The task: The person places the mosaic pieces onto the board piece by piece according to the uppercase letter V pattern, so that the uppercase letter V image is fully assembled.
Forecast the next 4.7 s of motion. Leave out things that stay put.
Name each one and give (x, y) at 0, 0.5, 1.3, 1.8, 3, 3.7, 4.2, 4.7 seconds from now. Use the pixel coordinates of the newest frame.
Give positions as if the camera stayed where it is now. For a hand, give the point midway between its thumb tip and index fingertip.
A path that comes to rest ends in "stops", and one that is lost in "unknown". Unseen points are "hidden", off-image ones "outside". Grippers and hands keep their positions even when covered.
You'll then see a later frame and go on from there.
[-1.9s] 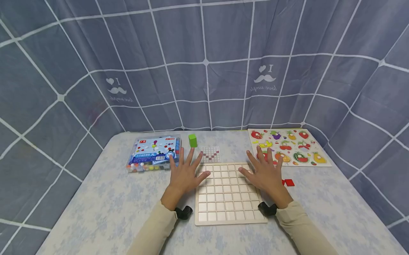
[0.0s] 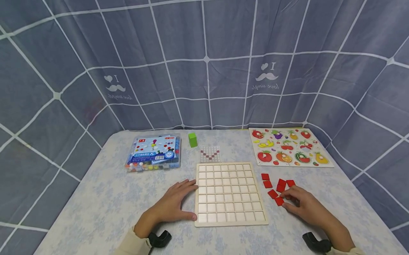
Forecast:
red square mosaic tile: (279, 201) (277, 197) (232, 177) (205, 176) (202, 182) stops
right hand: (278, 203) (277, 199) (233, 178) (206, 178) (203, 184) stops

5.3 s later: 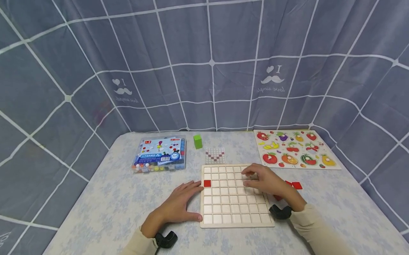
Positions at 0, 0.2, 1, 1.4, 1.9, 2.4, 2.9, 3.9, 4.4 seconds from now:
red square mosaic tile: (297, 185) (297, 185) (296, 185) (296, 185) (296, 185) (297, 184) (284, 174) (216, 188) (215, 191)
right hand: (241, 180) (268, 186) (298, 187) (298, 187) (297, 187) (299, 186) (285, 177) (216, 191) (215, 193)

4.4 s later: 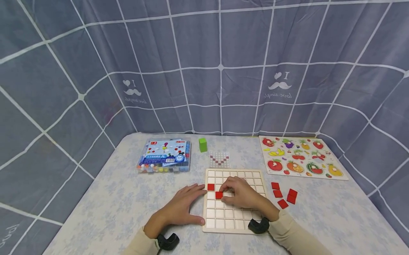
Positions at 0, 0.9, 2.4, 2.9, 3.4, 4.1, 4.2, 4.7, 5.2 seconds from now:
right hand: (219, 197) (219, 197) (218, 197) (218, 196) (242, 184) (295, 195) stops

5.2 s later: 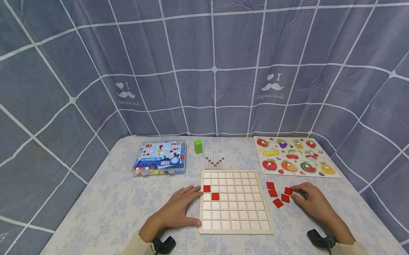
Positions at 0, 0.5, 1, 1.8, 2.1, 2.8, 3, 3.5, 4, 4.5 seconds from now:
red square mosaic tile: (288, 191) (289, 192) (290, 187) (249, 190) (234, 196) (224, 202) stops
right hand: (290, 194) (290, 195) (291, 191) (250, 192) (235, 198) (224, 205) stops

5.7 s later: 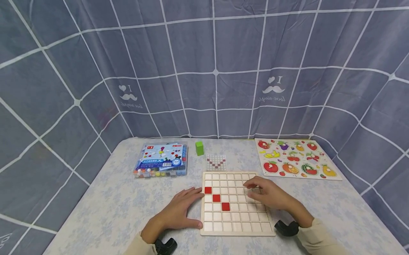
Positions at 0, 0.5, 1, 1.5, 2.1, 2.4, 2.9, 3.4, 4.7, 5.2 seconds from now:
red square mosaic tile: (287, 200) (287, 200) (286, 199) (287, 199) (287, 199) (286, 199) (257, 199) (236, 212) (235, 216) (235, 216)
right hand: (244, 192) (280, 199) (279, 200) (282, 201) (285, 203) (286, 203) (256, 203) (235, 216) (235, 219) (235, 220)

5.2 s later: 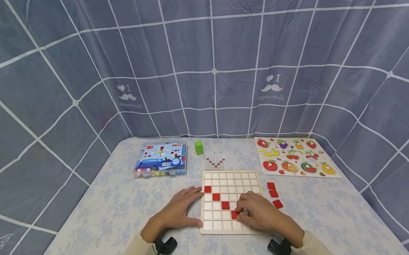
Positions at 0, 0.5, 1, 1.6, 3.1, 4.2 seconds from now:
red square mosaic tile: (278, 204) (278, 204) (278, 204) (279, 205) (243, 205) (242, 205)
right hand: (234, 219) (262, 205) (276, 207) (278, 206) (242, 206) (242, 208)

